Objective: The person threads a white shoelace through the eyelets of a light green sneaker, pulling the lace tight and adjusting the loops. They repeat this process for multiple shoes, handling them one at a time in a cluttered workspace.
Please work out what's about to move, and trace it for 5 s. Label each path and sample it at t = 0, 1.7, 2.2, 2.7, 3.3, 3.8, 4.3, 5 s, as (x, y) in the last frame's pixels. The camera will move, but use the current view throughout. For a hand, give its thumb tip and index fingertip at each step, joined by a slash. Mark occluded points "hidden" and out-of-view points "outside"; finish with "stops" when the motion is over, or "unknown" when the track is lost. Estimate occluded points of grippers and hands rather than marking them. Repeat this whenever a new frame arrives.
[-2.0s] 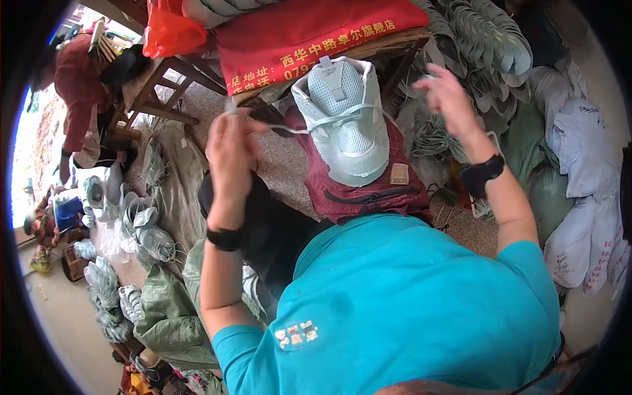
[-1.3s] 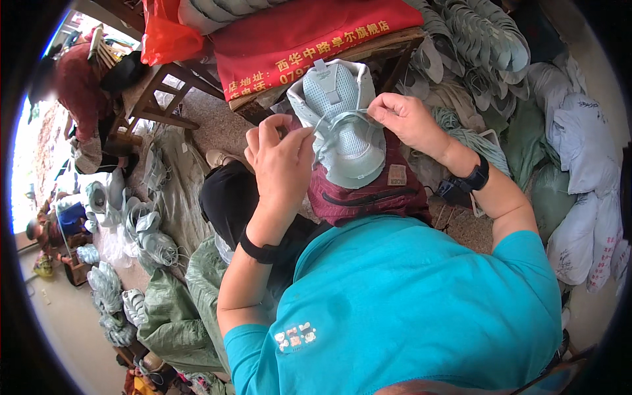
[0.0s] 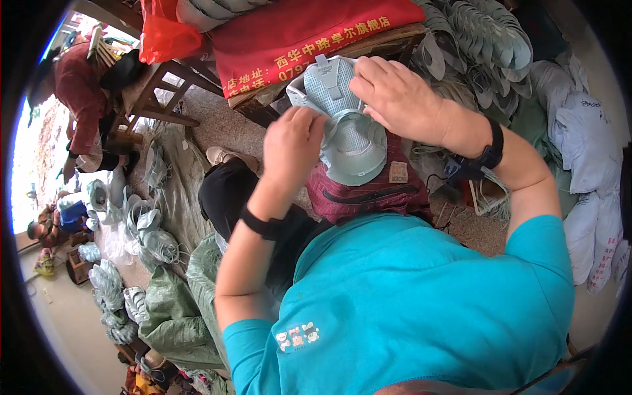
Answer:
light green sneaker upper: (344, 121) (335, 143) (345, 118) (344, 116) (350, 132) (342, 121) stops
pale shoelace: (341, 117) (334, 125) (345, 119) (345, 101) (348, 114) (332, 106) (332, 109) (338, 106)
left hand: (322, 125)/(314, 122) (281, 56)/(296, 79) (324, 135)/(318, 135) (324, 110)/(313, 114) (225, 69)/(248, 60) (172, 118)/(185, 114) (169, 132)/(181, 123) (108, 177)/(111, 169)
right hand: (367, 102)/(362, 90) (317, 29)/(288, 53) unknown

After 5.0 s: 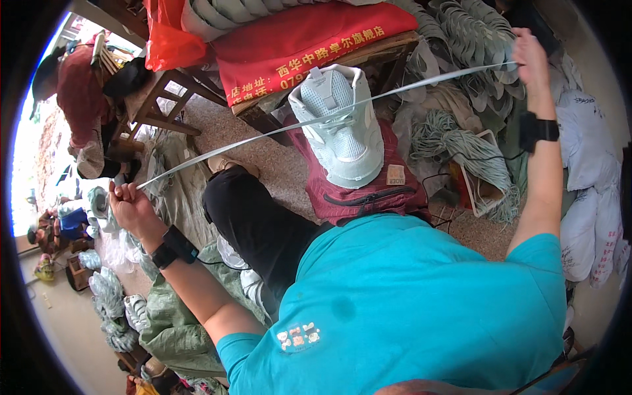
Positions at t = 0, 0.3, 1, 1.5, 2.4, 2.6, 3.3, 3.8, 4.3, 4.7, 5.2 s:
pale shoelace: (337, 113) (336, 115) (332, 124) (336, 117) (339, 119) (340, 118) (340, 117) (327, 125) (336, 131) stops
left hand: (112, 183)/(116, 175) (224, 122)/(234, 117) (319, 127)/(312, 122) (282, 124)/(291, 128) (310, 125)/(315, 140) (313, 124)/(310, 134) (314, 118)/(308, 120) (276, 59)/(294, 72) (313, 121)/(309, 120) (326, 114)/(319, 109) (318, 114)/(309, 108)
right hand: (520, 29)/(512, 30) (389, 93)/(384, 91) (357, 125)/(348, 115) (370, 86)/(368, 89) (364, 103)/(375, 117) (364, 103)/(378, 113) (363, 107)/(369, 99) (333, 108)/(340, 107) (343, 103)/(342, 99) (339, 105)/(333, 92) (336, 108)/(327, 96)

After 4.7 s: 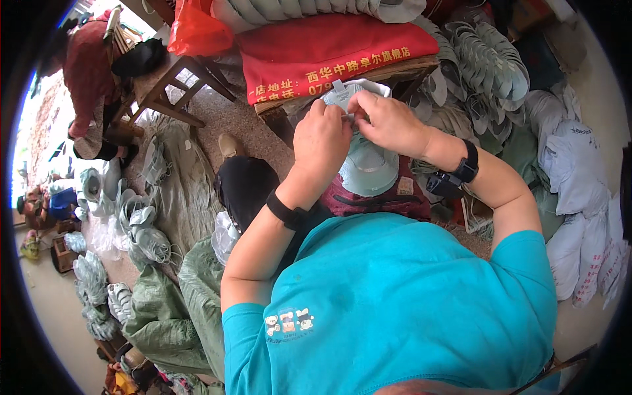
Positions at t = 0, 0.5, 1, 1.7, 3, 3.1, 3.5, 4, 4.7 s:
pale shoelace: (355, 141) (355, 141) (388, 134) (359, 120) (356, 120) (355, 121) (362, 123) stops
left hand: (347, 125)/(340, 118) (340, 124)/(332, 116) (325, 128)/(328, 121) (342, 122)/(340, 114) (344, 147)/(334, 131) (342, 147)/(332, 131) (347, 131)/(345, 122) (326, 129)/(314, 128) (318, 155)/(316, 152)
right hand: (361, 118)/(356, 104) (358, 120)/(351, 107) (151, 121)/(155, 121) (331, 80)/(327, 76) (462, 51)/(462, 49) (437, 54)/(435, 49) (385, 119)/(386, 108) (372, 109)/(374, 102) (394, 100)/(392, 95)

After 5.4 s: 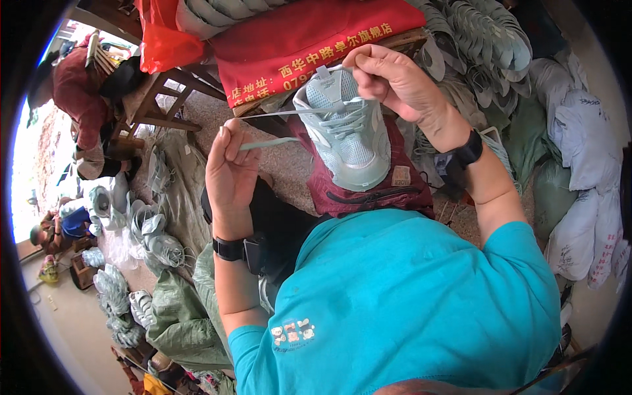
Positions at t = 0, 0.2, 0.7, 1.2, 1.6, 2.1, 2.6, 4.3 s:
left hand: (223, 132)/(235, 129) (213, 146)/(219, 143) (145, 172)/(146, 160) (264, 120)/(266, 108) (307, 121)/(309, 124) (313, 126)/(313, 133) (312, 114)/(307, 102) (222, 103)/(236, 99)
right hand: (363, 58)/(347, 59) (393, 47)/(380, 43) (497, 39)/(493, 31) (378, 88)/(376, 92) (374, 101)/(377, 105) (373, 100)/(372, 93) (378, 96)/(370, 86) (394, 60)/(387, 52)

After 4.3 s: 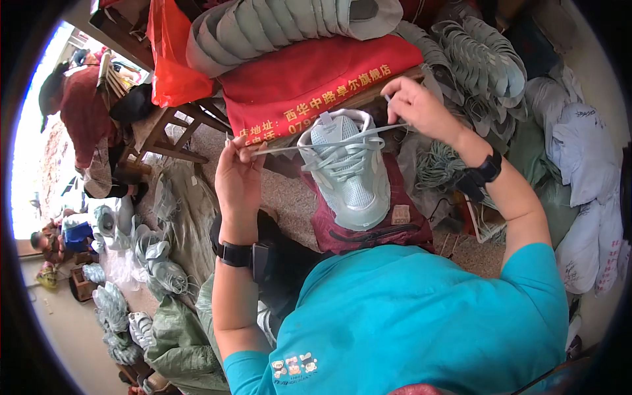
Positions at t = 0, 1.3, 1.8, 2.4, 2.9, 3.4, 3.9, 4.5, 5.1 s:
light green sneaker upper: (350, 169) (347, 170) (348, 169) (348, 169) (346, 169) (356, 163) (367, 159) (304, 34) (291, 61)
pale shoelace: (345, 154) (342, 160) (345, 158) (345, 158) (341, 157) (363, 150) (369, 149) hidden hidden
left hand: (229, 143)/(243, 140) (309, 157)/(306, 160) (304, 159)/(306, 148) (316, 150)/(309, 153) (280, 147)/(286, 140) (211, 257)/(217, 254) (340, 175)/(323, 128) (223, 117)/(222, 112) (229, 106)/(225, 91)
right hand: (392, 101)/(384, 93) (368, 136)/(362, 124) (370, 134)/(360, 128) (364, 132)/(374, 126) (336, 108)/(346, 97) (382, 125)/(359, 115) (404, 94)/(368, 104) (298, 79)/(286, 63) outside

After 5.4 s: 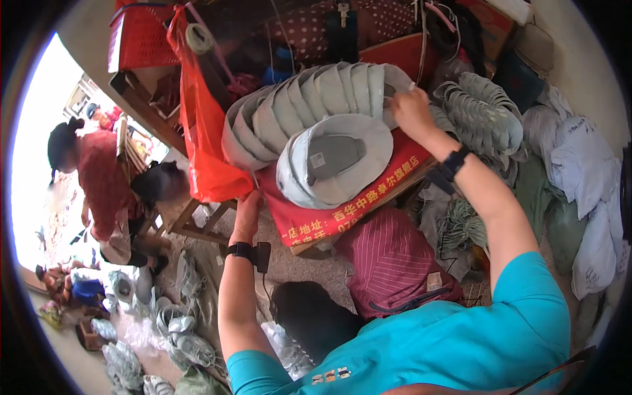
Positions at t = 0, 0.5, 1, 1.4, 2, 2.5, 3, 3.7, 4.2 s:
light green sneaker upper: (335, 161) (335, 161) (335, 161) (332, 159) (332, 163) (334, 155) (323, 155) (327, 149) (327, 149)
white cord: (387, 99) (438, 101) (372, 191) (363, 139) (363, 146) (358, 159) (398, 112) hidden hidden
left hand: (259, 194)/(260, 191) (244, 267)/(249, 268) (270, 194)/(273, 191) (279, 190)/(281, 188) (277, 191)/(284, 190) (313, 177)/(275, 180) (295, 181)/(259, 182) (244, 340)/(248, 339) (285, 324)/(292, 326)
right hand: (391, 103)/(395, 103) (476, 95)/(469, 91) (337, 165)/(325, 165) (301, 178)/(301, 185) (304, 174)/(300, 178) (344, 186)/(341, 202) (445, 104)/(442, 119) (436, 129)/(433, 127) (435, 127)/(431, 128)

